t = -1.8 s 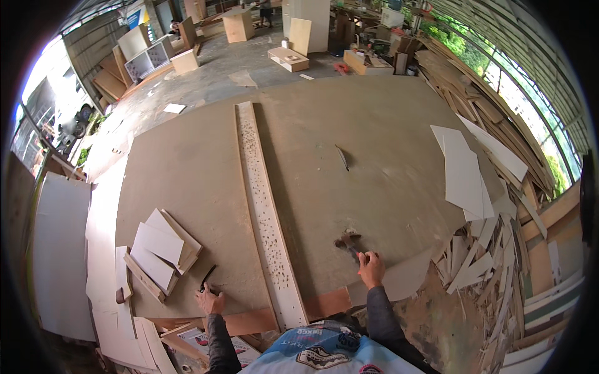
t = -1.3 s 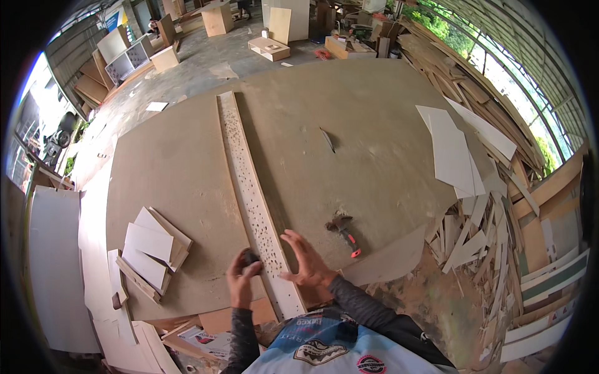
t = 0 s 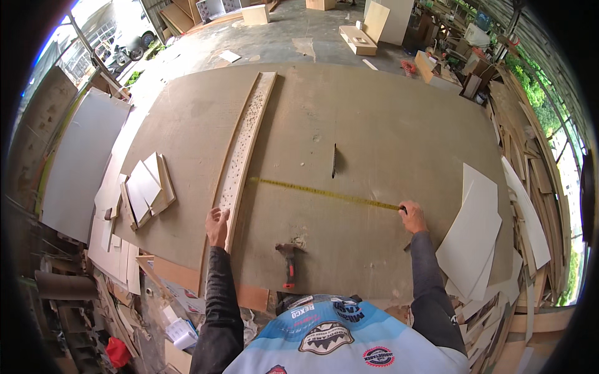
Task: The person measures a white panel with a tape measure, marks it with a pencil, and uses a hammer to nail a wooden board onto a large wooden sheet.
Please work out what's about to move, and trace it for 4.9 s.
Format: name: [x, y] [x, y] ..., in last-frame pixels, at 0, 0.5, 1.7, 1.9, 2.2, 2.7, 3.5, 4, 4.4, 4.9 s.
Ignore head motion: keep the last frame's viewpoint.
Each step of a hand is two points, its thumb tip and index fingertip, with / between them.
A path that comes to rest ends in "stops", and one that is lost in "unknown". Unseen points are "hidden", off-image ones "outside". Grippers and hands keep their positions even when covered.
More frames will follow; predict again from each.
black and yellow tape measure: [403, 209] [393, 179] stops
long wooden fence board with nail holes: [236, 168] [239, 158] stops
left hand: [226, 211]/[219, 209] [233, 249]/[206, 226] [228, 248]/[205, 226] stops
right hand: [400, 211]/[401, 206] [387, 182]/[388, 179] stops

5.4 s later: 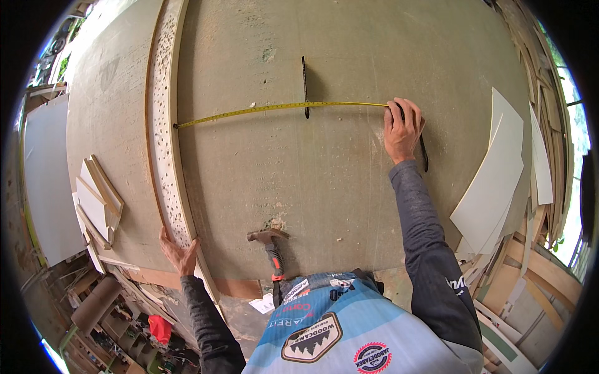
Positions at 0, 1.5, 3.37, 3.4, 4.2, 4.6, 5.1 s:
claw hammer with red and black handle: [272, 252] [272, 252] [278, 242] [279, 241] [175, 287] [181, 278] [195, 259]
black and yellow tape measure: [398, 110] [395, 108] [148, 250] stops
long wooden fence board with nail holes: [162, 122] [168, 123] [212, 131] stops
left hand: [196, 240]/[163, 227] [198, 237]/[166, 225] [191, 205]/[168, 197] [186, 201]/[165, 193] [186, 188]/[166, 168] stops
right hand: [388, 111]/[390, 104] [387, 108]/[387, 102] [285, 242]/[306, 237] [283, 241]/[304, 235] [190, 285]/[186, 276] [197, 278]/[192, 270] [210, 264]/[209, 252]

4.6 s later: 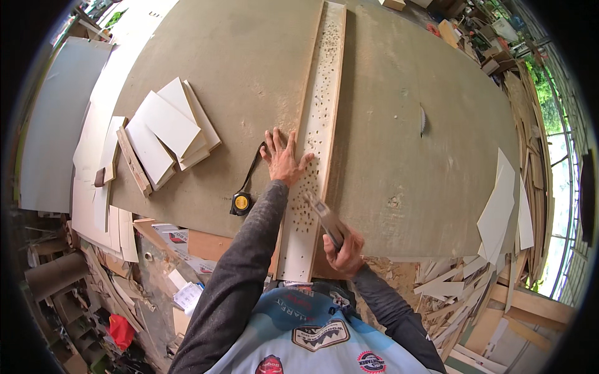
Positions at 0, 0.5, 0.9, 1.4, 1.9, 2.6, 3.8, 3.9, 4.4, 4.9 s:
claw hammer with red and black handle: [330, 225] [310, 223] [341, 168] [336, 113] [357, 105] [343, 97] [342, 44] [343, 33] [340, 45] [258, 110]
left hand: [312, 157]/[291, 133] [313, 156]/[292, 132] [315, 158]/[291, 131] [321, 165]/[291, 134] unknown
right hand: [323, 238]/[333, 223] [314, 236]/[321, 222] [336, 181]/[345, 180] [335, 122]/[345, 124] [345, 109]/[350, 112] [332, 106]/[343, 112] [338, 45]/[350, 50] [335, 39]/[347, 44] [337, 51]/[345, 53] [262, 124]/[268, 115]

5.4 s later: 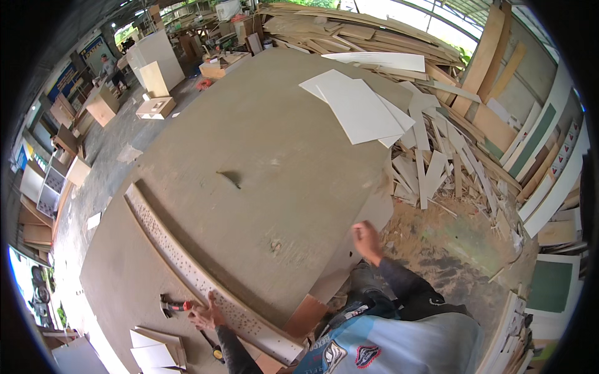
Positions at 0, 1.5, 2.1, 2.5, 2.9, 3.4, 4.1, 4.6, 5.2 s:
white rectangular panel: [360, 110] [356, 105] [349, 99] [299, 127] [291, 225] [289, 255] [275, 245] [269, 242] [262, 235]
long white panel: [320, 84] [374, 114] [367, 112] [351, 101] stops
left hand: [211, 296]/[193, 305] [357, 147]/[343, 147] [351, 172]/[341, 173] [349, 199]/[338, 197] [304, 265]/[303, 259] [304, 290]/[304, 284] [300, 284]/[293, 295] [302, 282]/[275, 271] [291, 273]/[265, 263]
right hand: [355, 229]/[355, 227] [393, 118]/[401, 124] [414, 119]/[413, 120] [366, 127]/[364, 136] [302, 162]/[305, 157] [354, 225]/[332, 207] [338, 232]/[322, 219] [313, 238]/[300, 228] [327, 217]/[314, 206]

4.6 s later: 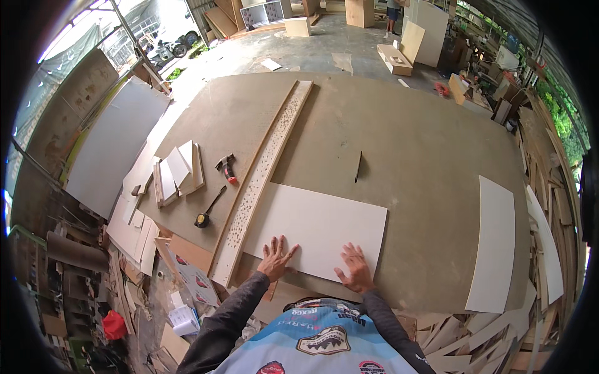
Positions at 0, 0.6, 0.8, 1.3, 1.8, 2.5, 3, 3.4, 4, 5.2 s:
white rectangular panel: [316, 231] [322, 221] [324, 215] [331, 204] [338, 187] [348, 159] [350, 151] [352, 146] [333, 138] [337, 113]
small white panel offcut: hidden hidden hidden hidden hidden hidden hidden hidden [388, 155] [430, 169]
left hand: [295, 272]/[296, 245] [299, 260]/[299, 233] unknown
right hand: [337, 270]/[342, 254] [364, 276]/[371, 259] [365, 270]/[372, 254] [366, 259]/[374, 242] [369, 239]/[377, 223] [375, 208]/[382, 194] unknown

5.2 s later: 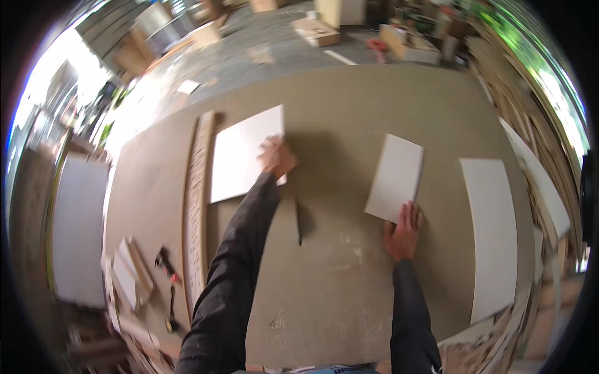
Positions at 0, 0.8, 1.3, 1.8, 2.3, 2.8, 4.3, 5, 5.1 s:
white rectangular panel: [246, 154] [97, 278] [129, 274] [130, 283] stops
long white panel: [492, 236] [492, 236] [492, 236] [492, 236] [492, 236] [492, 236] [492, 236] [480, 250] [475, 260]
small white panel offcut: [395, 178] [382, 179] [403, 203] [436, 318] [424, 306] [229, 259] [531, 279] hidden hidden
left hand: [290, 158]/[274, 137] [107, 276]/[102, 271] [140, 266]/[131, 264] [227, 315]/[221, 308] [296, 342]/[275, 336] outside [348, 352]/[348, 351] [411, 334]/[409, 327] [409, 325]/[406, 317]
right hand: [390, 222]/[407, 205] [376, 220]/[386, 201] [394, 246]/[401, 230] [411, 343]/[425, 340] [438, 341]/[439, 333] [256, 275]/[254, 263] [521, 297]/[519, 293] [483, 306]/[487, 302] [473, 318]/[472, 317]

